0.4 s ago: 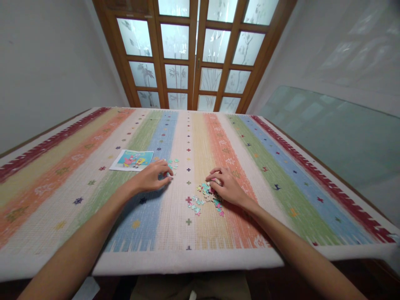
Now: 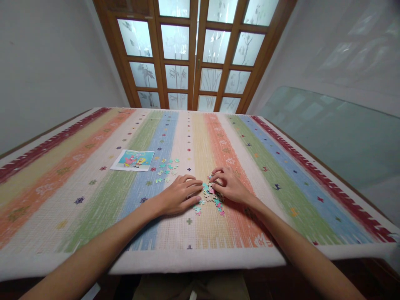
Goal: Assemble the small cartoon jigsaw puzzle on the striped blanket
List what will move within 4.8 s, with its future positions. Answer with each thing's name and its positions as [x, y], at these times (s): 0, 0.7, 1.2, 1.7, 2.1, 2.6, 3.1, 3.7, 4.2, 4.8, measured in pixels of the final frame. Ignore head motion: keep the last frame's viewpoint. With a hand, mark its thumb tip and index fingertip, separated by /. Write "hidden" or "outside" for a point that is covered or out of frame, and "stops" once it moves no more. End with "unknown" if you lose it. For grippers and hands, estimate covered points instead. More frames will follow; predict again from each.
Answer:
pale green puzzle piece: hidden hidden hidden [213, 180] [200, 185] [196, 181] [184, 181] [185, 175] [184, 178] [183, 179]
left hand: [200, 199]/[205, 192] [192, 189]/[198, 185] [171, 182]/[182, 174] [174, 182]/[183, 176] [196, 190]/[197, 188] [192, 183]/[192, 187] [182, 180]/[182, 185] [181, 175]/[180, 178] [180, 178]/[178, 180] [180, 180]/[184, 182]
right hand: [213, 185]/[210, 185] [211, 187]/[215, 183] [212, 186]/[216, 185] [214, 182]/[212, 183] [203, 186]/[200, 186] [203, 182]/[200, 183] [210, 184]/[209, 186] [211, 184]/[209, 185] [217, 175]/[212, 178] [218, 176]/[210, 178]

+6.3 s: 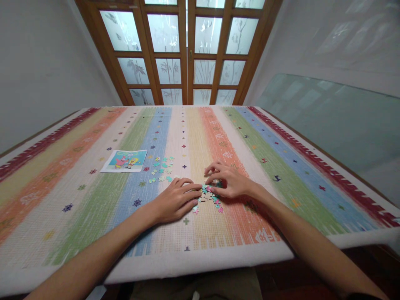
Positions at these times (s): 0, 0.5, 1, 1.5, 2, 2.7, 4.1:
pastel puzzle piece: hidden hidden [203, 198] [182, 175] [178, 176] [178, 177] hidden
left hand: [197, 202]/[205, 198] [196, 201]/[204, 198] [204, 208]/[206, 209] [178, 175]/[184, 175] [172, 174]/[178, 174] [171, 175]/[179, 173] [190, 187]/[194, 179]
right hand: [211, 189]/[207, 189] [215, 185]/[217, 185] [211, 191]/[210, 190] [211, 187]/[211, 187] [213, 186]/[212, 187] [212, 188]/[210, 190] [208, 179]/[199, 180]

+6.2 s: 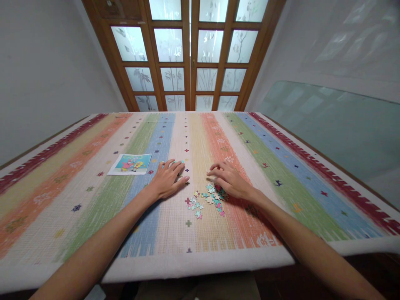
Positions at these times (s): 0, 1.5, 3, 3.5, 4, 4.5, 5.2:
turquoise puzzle piece: hidden hidden hidden hidden hidden [215, 193] [201, 180]
left hand: [187, 178]/[185, 168] [191, 195]/[191, 196] [193, 200]/[199, 199] [201, 208]/[207, 205] [205, 213]/[211, 209] [210, 216]/[217, 209] [212, 220]/[218, 211]
right hand: [214, 178]/[207, 180] [212, 182]/[205, 187] [218, 199]/[214, 199] [222, 196]/[220, 197] [221, 198]/[214, 198] [218, 195]/[217, 195] [204, 179]/[201, 180]

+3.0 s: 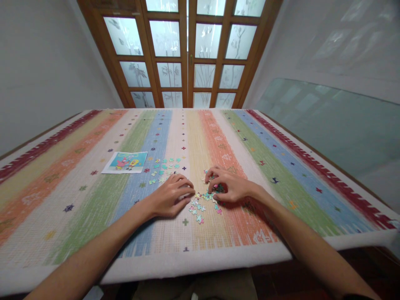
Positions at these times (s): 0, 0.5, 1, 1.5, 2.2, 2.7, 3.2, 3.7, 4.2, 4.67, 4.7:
turquoise puzzle piece: hidden hidden hidden [212, 191] [198, 178] [196, 176] [196, 176] [196, 176] [196, 176] hidden hidden
left hand: [190, 199]/[196, 197] [198, 206]/[204, 204] [202, 212]/[208, 207] [207, 214]/[214, 207] [209, 218]/[215, 209] [204, 207]/[211, 198] [191, 186]/[198, 177] [186, 176]/[185, 169] [186, 179]/[188, 168] [193, 189]/[194, 179] [192, 188]/[193, 179]
right hand: [215, 197]/[211, 197] [220, 194]/[217, 195] [218, 196]/[211, 196] [215, 193]/[214, 193] [202, 177]/[198, 178] [207, 180]/[204, 183] [210, 184]/[207, 184] [209, 185]/[207, 187] [209, 184]/[207, 186] [213, 180]/[208, 183] [213, 180]/[209, 183]

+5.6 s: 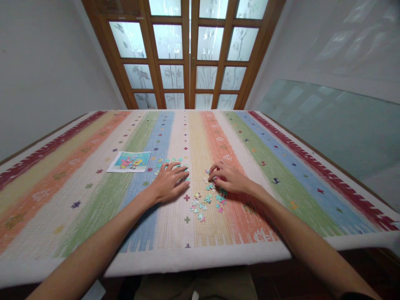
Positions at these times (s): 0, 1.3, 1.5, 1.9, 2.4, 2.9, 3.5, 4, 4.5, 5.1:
pink puzzle piece: hidden hidden [215, 184] [216, 185] [219, 182] [218, 183] [218, 180] [221, 175] stops
left hand: [188, 183]/[189, 178] [205, 204]/[210, 195] [204, 202]/[208, 195] [203, 200]/[208, 194] [202, 199]/[209, 190] [212, 190]/[213, 187] [210, 180]/[210, 184] [206, 180]/[207, 181] [210, 183]/[214, 175] [210, 181]/[211, 182]
right hand: [215, 181]/[210, 185] [215, 179]/[213, 183] [216, 178]/[216, 181] [215, 186]/[213, 184] [220, 183]/[218, 183] [218, 184]/[221, 183] [218, 182]/[219, 183] [223, 175]/[221, 176] [224, 185]/[224, 184] [218, 179]/[217, 180]

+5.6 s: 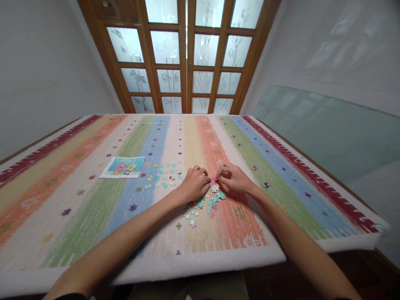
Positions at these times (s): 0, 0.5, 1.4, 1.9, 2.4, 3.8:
blue-green puzzle piece: [209, 180] [193, 171] [180, 160] [179, 164] stops
small multicolored puzzle piece: hidden hidden [213, 190] [207, 191] [195, 191] [139, 190]
left hand: [211, 184]/[211, 184] [192, 171]/[193, 172] [180, 162]/[181, 163] [205, 197]/[206, 192] [192, 194]/[195, 193] [138, 203]/[144, 199]
right hand: [218, 179]/[217, 181] [218, 186]/[216, 187] [215, 193]/[213, 193] [208, 193]/[208, 192] [213, 187]/[212, 188] [213, 193]/[211, 193]

